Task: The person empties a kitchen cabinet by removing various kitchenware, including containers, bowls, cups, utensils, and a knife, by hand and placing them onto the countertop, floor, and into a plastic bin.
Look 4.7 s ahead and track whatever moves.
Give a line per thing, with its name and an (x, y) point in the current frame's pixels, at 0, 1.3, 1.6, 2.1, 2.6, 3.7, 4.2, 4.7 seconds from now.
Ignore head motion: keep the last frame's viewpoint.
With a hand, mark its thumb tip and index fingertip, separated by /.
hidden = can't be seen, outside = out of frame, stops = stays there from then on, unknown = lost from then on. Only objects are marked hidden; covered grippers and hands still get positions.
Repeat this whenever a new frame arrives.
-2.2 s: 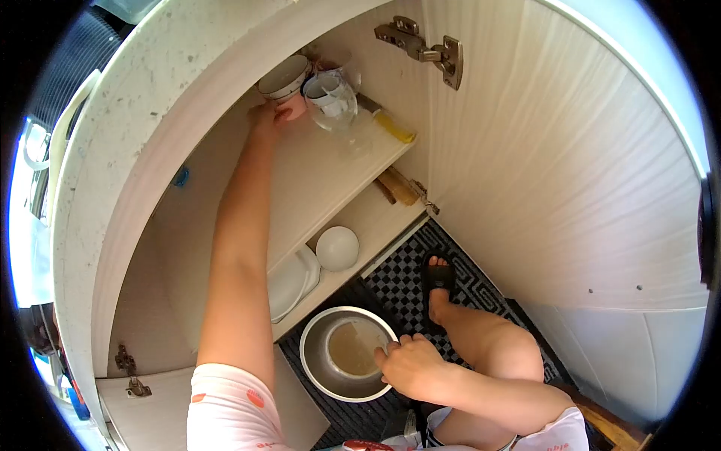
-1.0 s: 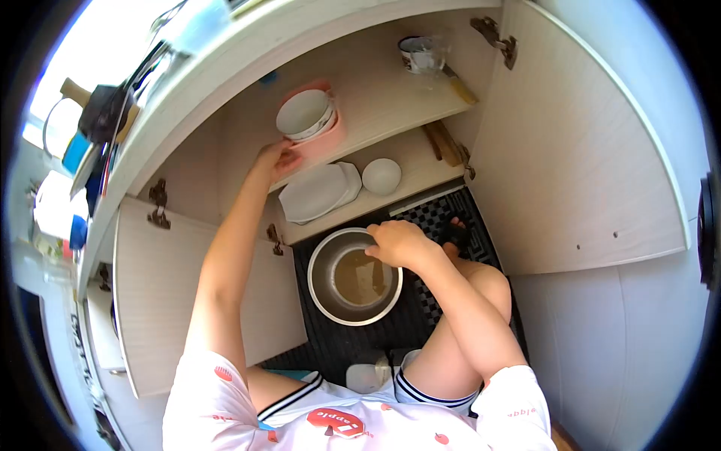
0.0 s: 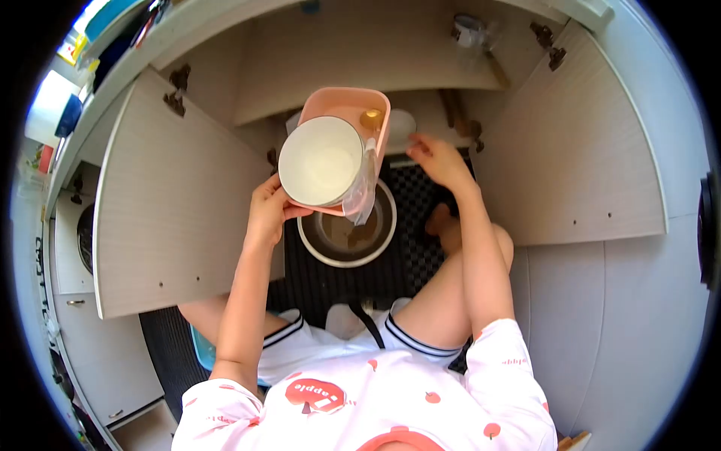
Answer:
pink container with stacked bowls: (336, 153) (447, 315) (550, 341) (589, 434) outside outside outside outside
left hand: (292, 180)/(301, 174) (359, 354)/(382, 316) (363, 349)/(390, 333) (337, 273)/(353, 263) (330, 256)/(345, 247) (324, 242)/(335, 234) (319, 239)/(330, 234) (303, 220)/(309, 213)
right hand: (411, 151)/(413, 139) (524, 348)/(516, 330) (596, 387)/(586, 364) outside outside outside unknown

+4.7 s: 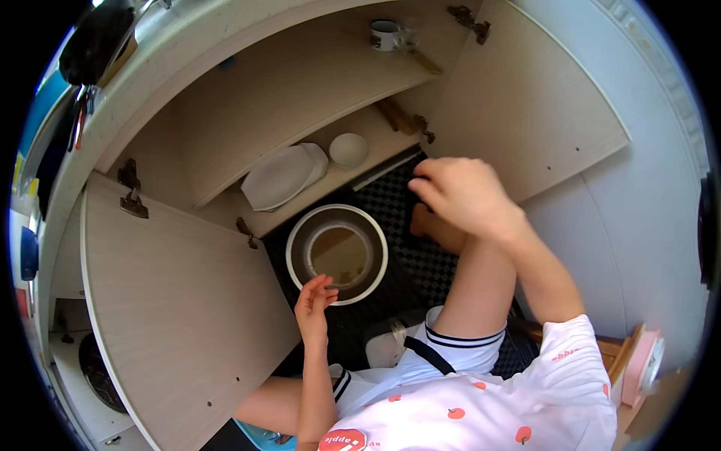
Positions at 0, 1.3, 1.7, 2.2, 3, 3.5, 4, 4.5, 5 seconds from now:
clear cup with blue base: (225, 63) (225, 63) (226, 69) (350, 92) outside outside outside outside outside
left hand: (320, 286)/(321, 276) (220, 50)/(211, 30) (217, 62)/(214, 60) (346, 83)/(347, 78) unknown
right hand: (423, 185)/(432, 179) (415, 201)/(410, 195) (395, 214)/(395, 202) (376, 212)/(377, 200) (385, 219)/(383, 207) (390, 200)/(384, 199) (385, 227)/(369, 219) (396, 203)/(388, 199) (382, 218)/(379, 202)

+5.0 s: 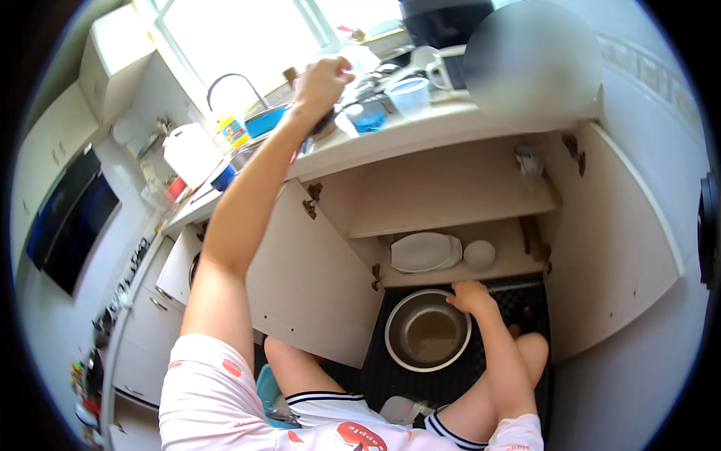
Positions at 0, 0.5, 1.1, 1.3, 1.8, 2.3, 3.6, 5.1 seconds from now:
clear cup with blue base: (360, 104) (329, 244) (178, 368) (182, 375) (255, 385) (273, 385) (279, 384) hidden
left hand: (353, 77)/(346, 69) (306, 253)/(299, 241) (160, 374)/(160, 376) (177, 380)/(173, 379) (251, 386)/(249, 387) (269, 385)/(267, 385) (282, 395)/(283, 393) unknown
right hand: (448, 301)/(456, 291) (440, 315)/(447, 305) (459, 320)/(463, 314) (454, 322)/(460, 316) (462, 322)/(468, 321) (462, 324)/(467, 324) (439, 329)/(447, 323) unknown

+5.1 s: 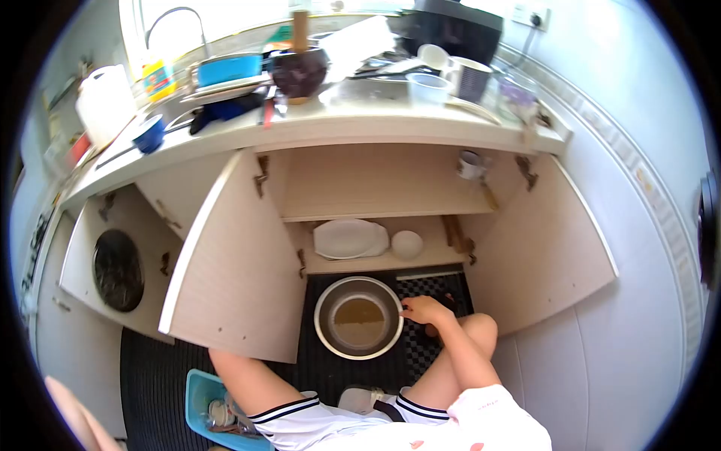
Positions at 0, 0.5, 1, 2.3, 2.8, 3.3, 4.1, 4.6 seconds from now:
pair of clear wine glasses: (478, 168) (478, 168) (478, 168) (478, 172) (467, 184) (442, 256) (530, 354) (488, 385)

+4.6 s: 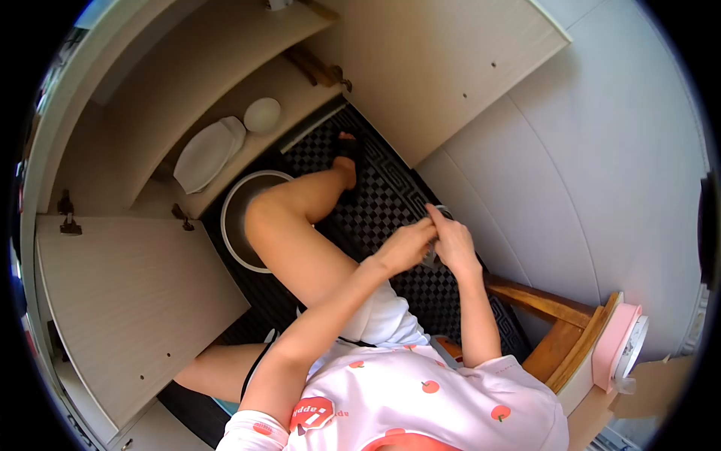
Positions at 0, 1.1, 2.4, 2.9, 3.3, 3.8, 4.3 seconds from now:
pair of clear wine glasses: (436, 235) (448, 235) hidden (451, 236) stops
white enamel mug: (278, 3) hidden outside (351, 78) (396, 210) (406, 207) (406, 207)
knife with yellow handle: (320, 9) (320, 9) (320, 9) (320, 9) (320, 9) (320, 9) (300, 4)
left hand: (427, 246)/(437, 231) (391, 228)/(393, 224) (360, 153)/(360, 150) (361, 156)/(358, 154) (353, 180)/(351, 177) (361, 169)/(359, 166) (357, 161)/(355, 158)
right hand: (442, 235)/(432, 205) (455, 237)/(462, 223) outside (362, 93)/(360, 88) (400, 222)/(399, 215) (345, 84)/(345, 74) (309, 25)/(310, 17)

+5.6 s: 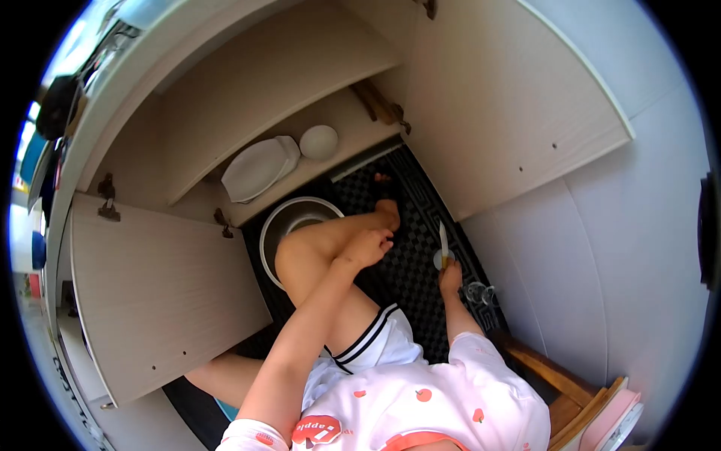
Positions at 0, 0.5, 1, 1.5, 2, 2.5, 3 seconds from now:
knife with yellow handle: (444, 248) (440, 266) (440, 266) hidden hidden hidden hidden
beige dishcloth: outside outside outside outside outside hidden (253, 198)
left hand: (390, 242)/(392, 236) (288, 355)/(299, 339) unknown
right hand: (445, 270)/(448, 259) (409, 263)/(407, 249) unknown

